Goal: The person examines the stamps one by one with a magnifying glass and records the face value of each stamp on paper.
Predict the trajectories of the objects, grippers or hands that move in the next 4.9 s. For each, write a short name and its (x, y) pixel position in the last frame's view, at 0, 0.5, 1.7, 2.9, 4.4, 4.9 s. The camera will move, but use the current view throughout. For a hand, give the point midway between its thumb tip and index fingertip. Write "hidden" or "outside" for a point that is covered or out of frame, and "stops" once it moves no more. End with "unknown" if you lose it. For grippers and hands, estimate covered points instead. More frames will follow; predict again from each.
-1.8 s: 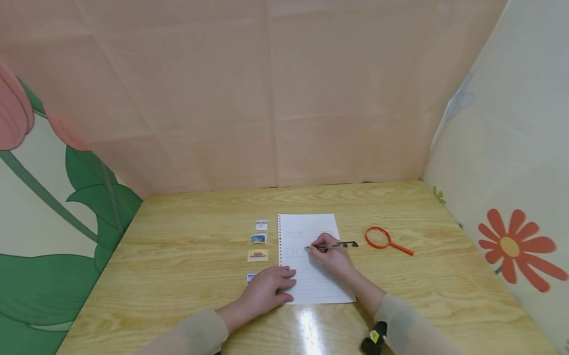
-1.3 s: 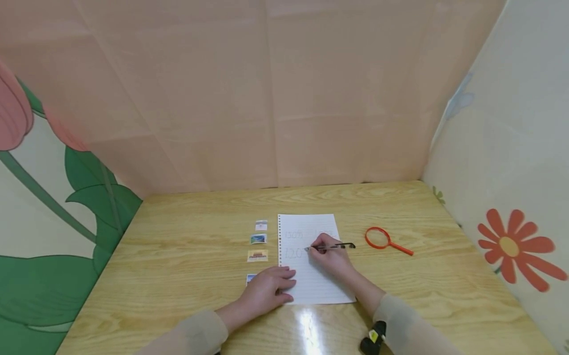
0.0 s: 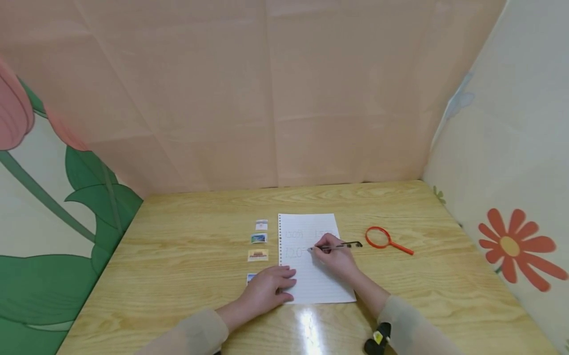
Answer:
black and clear pen: (336, 247) (331, 247) (334, 249) (340, 250) (347, 259) (379, 253)
right hand: (326, 250) (323, 251) (324, 253) (329, 251) (341, 240) (371, 232)

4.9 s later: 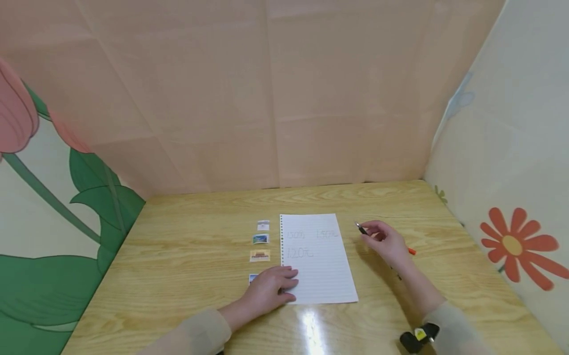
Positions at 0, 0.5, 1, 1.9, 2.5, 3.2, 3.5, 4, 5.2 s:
black and clear pen: (380, 252) (416, 247) (424, 252) stops
right hand: (373, 232) (411, 229) (418, 232) (416, 231) (408, 243) (409, 244) (408, 244) (406, 244) (402, 242)

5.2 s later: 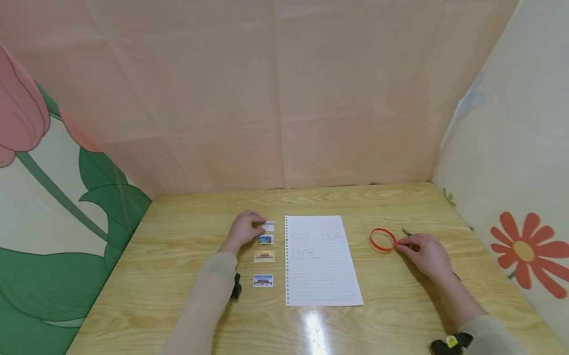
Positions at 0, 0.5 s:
red magnifying glass: (393, 244) (361, 234)
right hand: (408, 246) (376, 236)

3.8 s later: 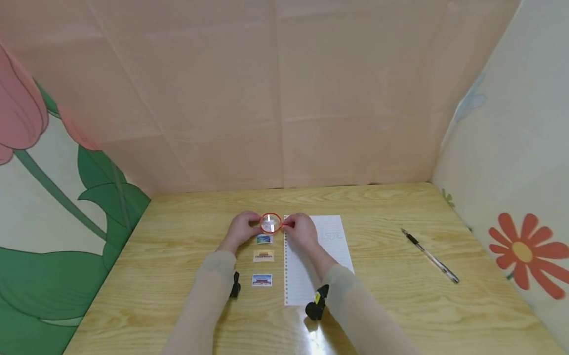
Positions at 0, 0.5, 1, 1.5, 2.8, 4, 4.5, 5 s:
red magnifying glass: (280, 224) (286, 222) (312, 226) (343, 234) (386, 245) stops
right hand: (293, 226) (300, 224) (326, 229) (357, 237) (400, 248) (416, 239) (424, 236) (423, 237)

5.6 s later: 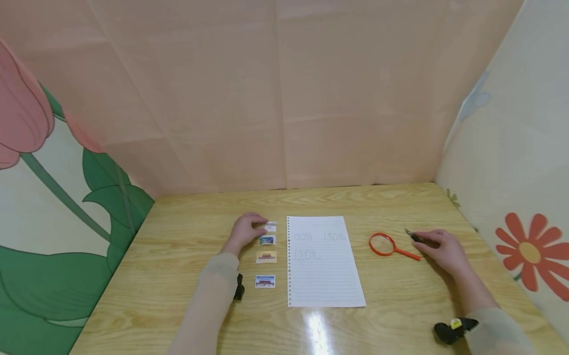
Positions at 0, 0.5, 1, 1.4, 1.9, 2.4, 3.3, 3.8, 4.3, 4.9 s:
black and clear pen: (434, 256) (438, 253) (436, 247) (418, 247) (391, 253) (374, 254) (355, 258) (362, 248) stops
left hand: (277, 226) (277, 226) (277, 225) (277, 226) (280, 226) (304, 252) (321, 287) stops
right hand: (427, 240) (430, 236) (425, 231) (406, 233) (380, 238) (367, 244) (356, 241) (353, 239) (351, 242) (351, 248)

